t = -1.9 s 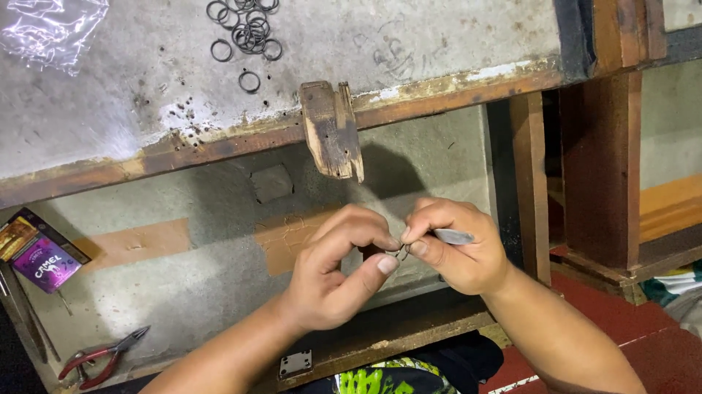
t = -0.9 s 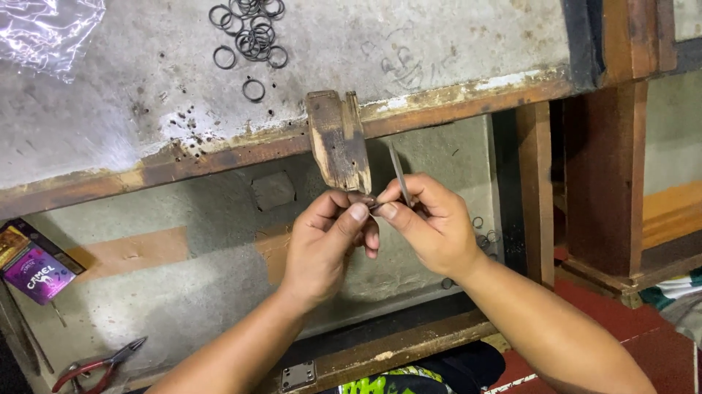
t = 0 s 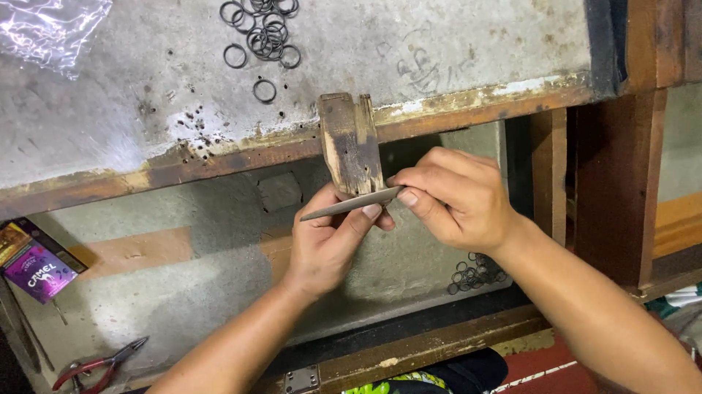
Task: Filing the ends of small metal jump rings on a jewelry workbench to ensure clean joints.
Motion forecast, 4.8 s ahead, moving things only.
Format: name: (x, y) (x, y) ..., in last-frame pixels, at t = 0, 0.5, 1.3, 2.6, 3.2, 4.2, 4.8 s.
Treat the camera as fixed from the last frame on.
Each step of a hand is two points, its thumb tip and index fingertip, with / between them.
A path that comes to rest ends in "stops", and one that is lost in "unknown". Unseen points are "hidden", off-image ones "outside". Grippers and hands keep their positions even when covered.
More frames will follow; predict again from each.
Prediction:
metal hand file: (353, 204) (354, 209) (362, 207) (446, 259) (458, 260) (463, 270) (416, 207)
small dark metal jump ring: hidden hidden hidden (427, 291) (414, 274) (409, 277) (386, 226)
left hand: (377, 204)/(379, 208) (378, 207)/(370, 219) (374, 211)/(373, 211) (423, 309)/(415, 292) (399, 284)/(407, 268) (415, 276)/(425, 286) (392, 231)/(402, 241)
right hand: (403, 186)/(393, 184) (400, 186)/(394, 183) (404, 190)/(401, 177) (431, 278)/(418, 272) (428, 280)/(424, 270) (417, 291)/(436, 270) (441, 262)/(416, 222)

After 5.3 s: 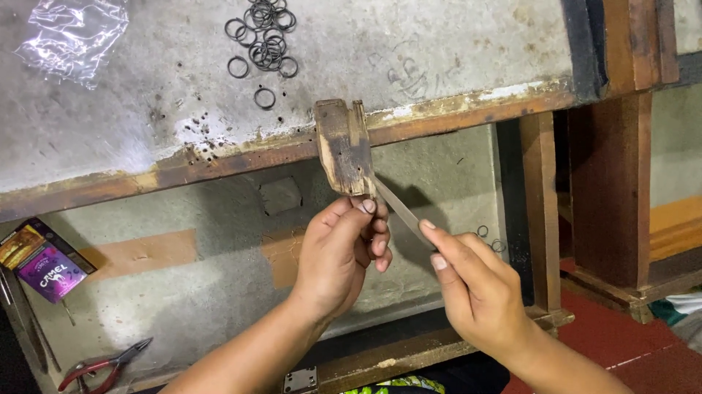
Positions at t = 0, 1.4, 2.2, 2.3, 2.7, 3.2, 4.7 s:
metal hand file: (404, 211) (393, 193) (393, 208) (389, 206) (382, 192) (361, 173) (429, 223)
small dark metal jump ring: (369, 205) (371, 205) (370, 206) (370, 206) (371, 205) (368, 206) (397, 264)
left hand: (373, 207)/(381, 217) (371, 206)/(378, 222) (369, 203)/(370, 219) (370, 204)/(373, 218) (373, 208)/(377, 214) (369, 206)/(383, 205) (388, 271)/(396, 266)
right hand: (438, 259)/(429, 224) (437, 232)/(426, 212) (444, 238)/(421, 224) (439, 233)/(415, 221) (428, 226)/(408, 209) (413, 210)/(394, 197) (408, 266)/(409, 245)

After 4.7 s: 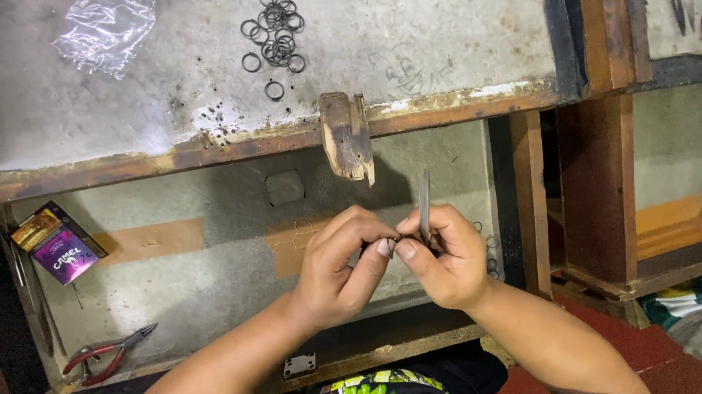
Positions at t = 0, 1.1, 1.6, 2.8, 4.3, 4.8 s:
metal hand file: (424, 208) (443, 240) (444, 232) (439, 223) (446, 242) (510, 187)
small dark metal jump ring: (395, 243) (400, 256) (407, 251) (411, 242) (408, 239) (429, 235)
left hand: (386, 244)/(393, 242) (394, 273)/(384, 257) (402, 260)/(395, 259) (400, 261)/(400, 253) (376, 237)/(385, 220) (312, 250)/(319, 236)
right hand: (405, 247)/(407, 229) (412, 256)/(405, 245) (415, 249)/(405, 238) (416, 237)/(406, 231) (424, 242)/(417, 238) (477, 192)/(472, 201)

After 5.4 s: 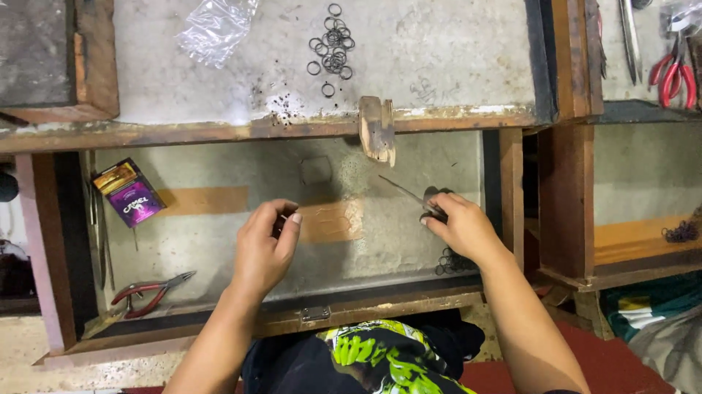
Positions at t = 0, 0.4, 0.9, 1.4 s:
left hand: (294, 214)/(293, 208) (280, 208)/(276, 201) (273, 211)/(269, 203) (269, 205)/(267, 199)

